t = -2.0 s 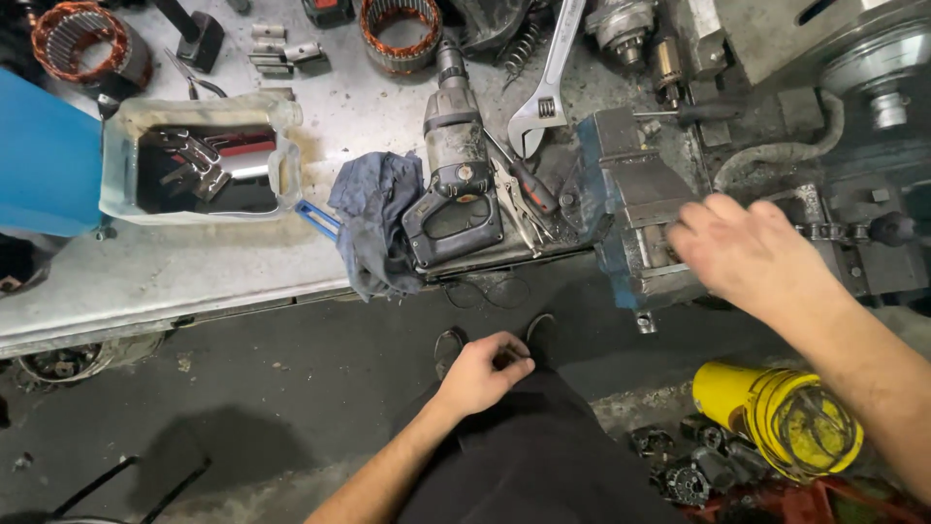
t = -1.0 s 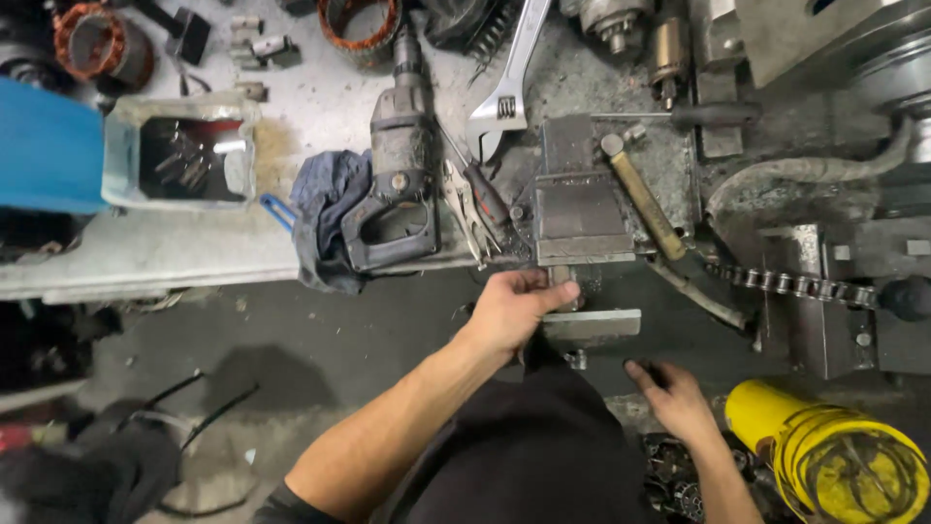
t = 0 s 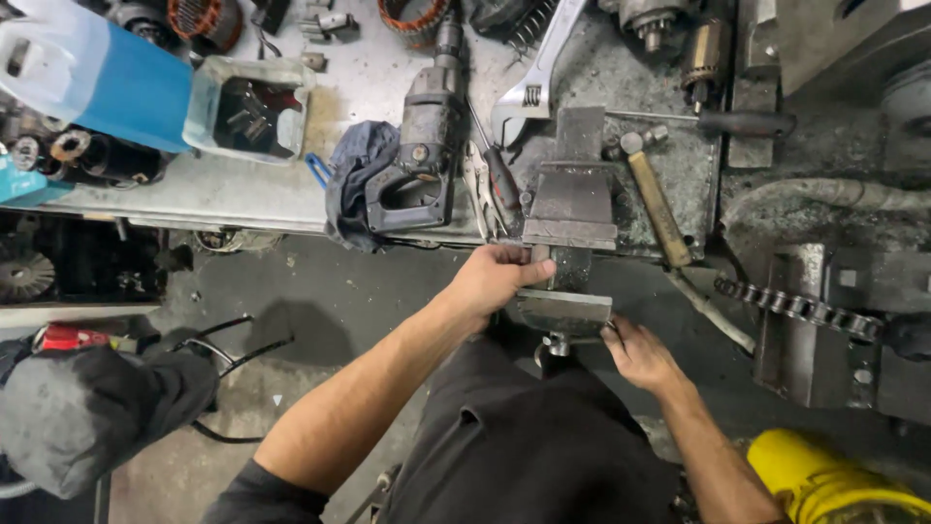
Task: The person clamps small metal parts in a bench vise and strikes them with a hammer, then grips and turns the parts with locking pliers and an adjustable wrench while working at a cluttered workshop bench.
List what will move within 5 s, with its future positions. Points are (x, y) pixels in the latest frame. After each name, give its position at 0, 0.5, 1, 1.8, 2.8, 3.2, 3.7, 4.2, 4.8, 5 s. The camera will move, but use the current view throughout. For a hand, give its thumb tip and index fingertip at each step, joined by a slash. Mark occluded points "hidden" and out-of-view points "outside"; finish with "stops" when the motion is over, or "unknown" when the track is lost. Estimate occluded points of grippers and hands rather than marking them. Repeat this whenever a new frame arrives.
steel vise handle: (576, 342) (569, 357) (566, 364) (481, 337) (590, 350) (562, 341) (589, 362) (507, 345) (521, 340) (536, 337)
sliding steel vise jaw: (564, 306) (537, 307) (521, 312) (530, 303) (585, 299) (598, 298) (554, 305) (560, 299) (570, 309) (575, 305)
short steel driver bit: hidden (613, 366) (645, 385) hidden (587, 377) hidden hidden hidden (459, 387) (486, 390)
left hand: (551, 265)/(548, 266) (540, 264)/(535, 265) (555, 258)/(550, 259) (553, 260)/(551, 264) (569, 265)/(573, 266) (568, 267)/(573, 265) (570, 268)/(572, 271) (566, 269)/(566, 270) (567, 273)/(562, 277) (522, 252)/(530, 270)
right hand: (606, 328)/(609, 319) (607, 377)/(633, 386) (631, 372)/(650, 375) (487, 403)/(495, 405) (589, 361)/(576, 356) (555, 356)/(558, 348) (580, 419)/(564, 420) (484, 396)/(501, 400) (441, 379)/(446, 368) (465, 391)/(466, 376)

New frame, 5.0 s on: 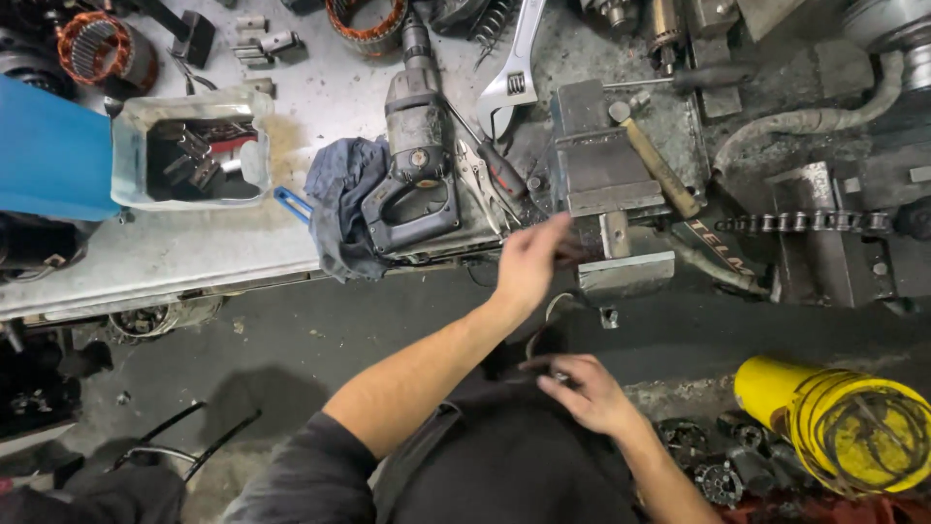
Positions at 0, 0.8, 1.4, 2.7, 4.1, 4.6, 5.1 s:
steel vise handle: (596, 311) (584, 314) (563, 308) (597, 304) stops
short steel driver bit: (561, 378) (664, 409) (661, 377) (710, 306) (631, 210) (635, 222) (633, 207)
left hand: (562, 234)/(570, 251) (561, 341)/(541, 325) (543, 340)/(509, 333) (560, 305)/(548, 317) (525, 269)/(513, 267) (636, 226)/(629, 211) (634, 208)/(633, 191)
right hand: (542, 386)/(535, 372) (643, 402)/(646, 409) (647, 379)/(646, 390) (708, 322)/(706, 313) (609, 231)/(617, 208) (637, 234)/(641, 189) (625, 230)/(641, 195)

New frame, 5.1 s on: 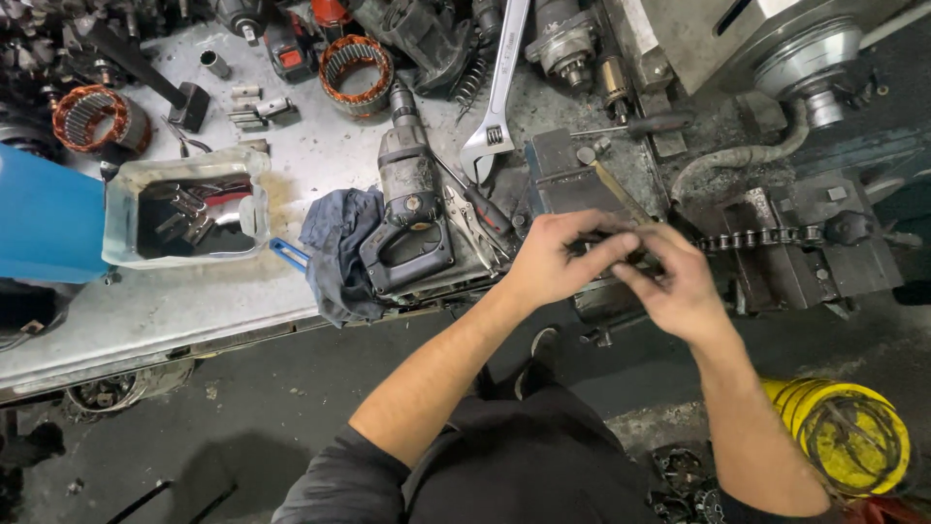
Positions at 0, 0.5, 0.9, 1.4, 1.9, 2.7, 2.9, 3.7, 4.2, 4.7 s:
wooden-handled ball-peen hammer: (614, 185) (614, 185) (614, 185) (623, 200) (701, 208) (705, 292) (700, 298) (699, 307) (742, 320) (739, 294)
left hand: (626, 248)/(623, 233) (623, 259)/(625, 240) (627, 262)/(626, 242) (598, 250)/(605, 228) (626, 268)/(624, 245) (622, 269)/(623, 248) (622, 270)/(623, 250) (623, 269)/(624, 248) (632, 283)/(626, 229) (622, 266)/(623, 252)
right hand: (616, 268)/(626, 236) (617, 263)/(621, 256) (616, 272)/(639, 232) (646, 239)/(651, 210) (713, 254)/(705, 260) (709, 350)/(744, 383) (710, 354)/(728, 367) (708, 372)/(733, 389) (718, 365)/(738, 386) (728, 344)/(766, 367)

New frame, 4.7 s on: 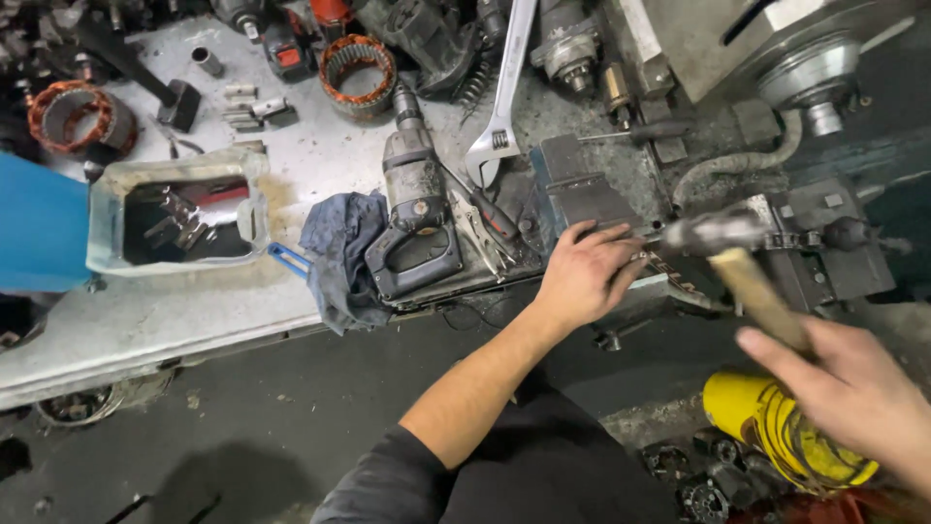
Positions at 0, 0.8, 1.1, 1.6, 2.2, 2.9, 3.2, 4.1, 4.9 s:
wooden-handled ball-peen hammer: (756, 291) (730, 296) (716, 298) (771, 280) (774, 286) (776, 281) (756, 262) (727, 275) (774, 286)
short steel driver bit: hidden hidden hidden hidden (637, 256) (670, 237) (670, 237) hidden (641, 249)
left hand: (638, 265)/(638, 251) (638, 267)/(638, 247) (638, 268)/(637, 250) (640, 264)/(638, 247) (635, 264)/(633, 250) (605, 267)/(587, 228) (612, 266)/(599, 246) (639, 260)/(628, 245) (639, 262)/(632, 244)
right hand: (745, 340)/(781, 362) (724, 346)/(769, 371) (712, 348)/(761, 376) (724, 327)/(761, 359) (724, 331)/(763, 366) (748, 338)/(780, 354) (733, 314)/(746, 319) (732, 325)/(778, 338) (741, 336)/(772, 347)

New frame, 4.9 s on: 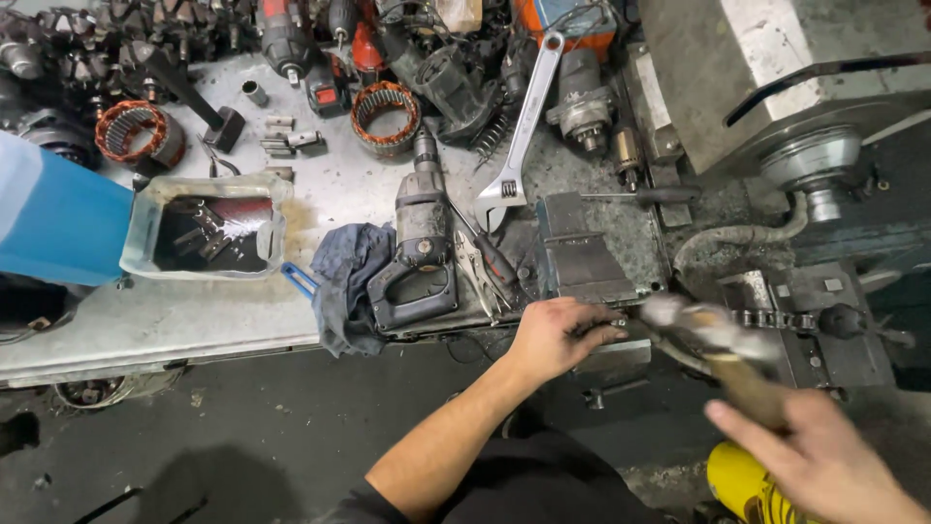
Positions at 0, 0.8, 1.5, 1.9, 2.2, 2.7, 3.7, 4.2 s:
wooden-handled ball-peen hammer: (745, 378) (670, 269) (625, 266) stops
silver locking pliers: (479, 277) (479, 277) (471, 277) (481, 297) (557, 385) (620, 422) (656, 389) (658, 356)
left hand: (615, 334)/(611, 315) (492, 341)/(486, 333) (505, 287)/(462, 288) (499, 315)/(477, 313) (538, 431)/(559, 416) (601, 450)/(577, 428) (672, 372)/(673, 364) (661, 336)/(669, 340)
right hand: (716, 423)/(747, 438) (674, 300)/(695, 305) (648, 307)/(669, 291) (663, 404)/(656, 392) (552, 426)/(531, 418) (618, 461)/(609, 438) (681, 410)/(640, 401) (688, 381)/(646, 381)

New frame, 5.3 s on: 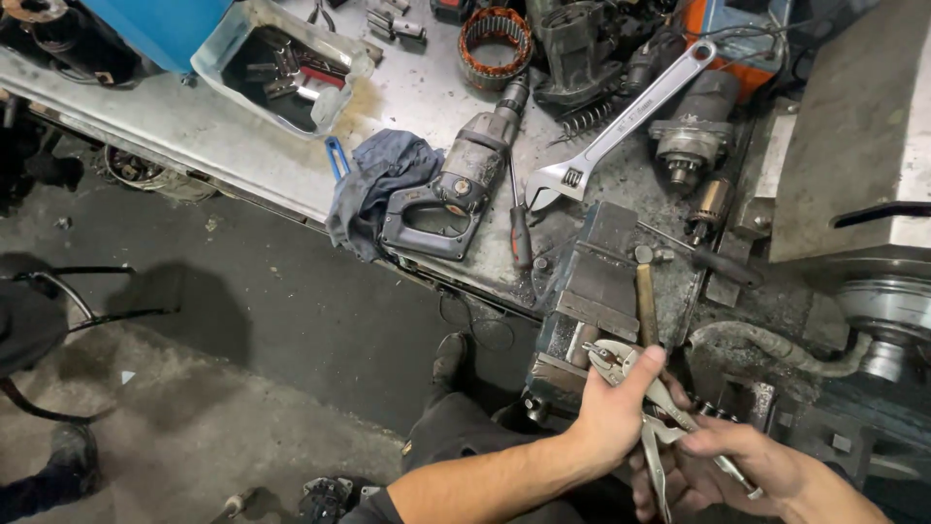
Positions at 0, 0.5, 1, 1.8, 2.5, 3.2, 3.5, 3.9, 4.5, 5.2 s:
silver locking pliers: (647, 403) (652, 404) (651, 401) (638, 407) (586, 424) (544, 397) (524, 391) (516, 368) (524, 359) (535, 353)
short steel driver bit: (592, 348) (592, 348) (592, 348) (592, 348) (574, 368) hidden hidden hidden hidden hidden
left hand: (657, 356)/(665, 388) (669, 368)/(667, 376) (680, 425)/(687, 393) (688, 420)/(681, 425) (624, 456)/(605, 460) (562, 449)/(532, 437) (534, 440)/(511, 417) (497, 416)/(480, 392) (464, 377)/(498, 326) (460, 350)/(513, 321)
right hand: (688, 441)/(626, 442) (683, 461)/(643, 458) (685, 472)/(643, 466) (664, 468)/(639, 392) (533, 518)/(548, 503) (458, 435)/(471, 437) (435, 391)/(446, 402) (443, 335)/(449, 347) (440, 402)/(503, 363) (550, 327)/(524, 322)

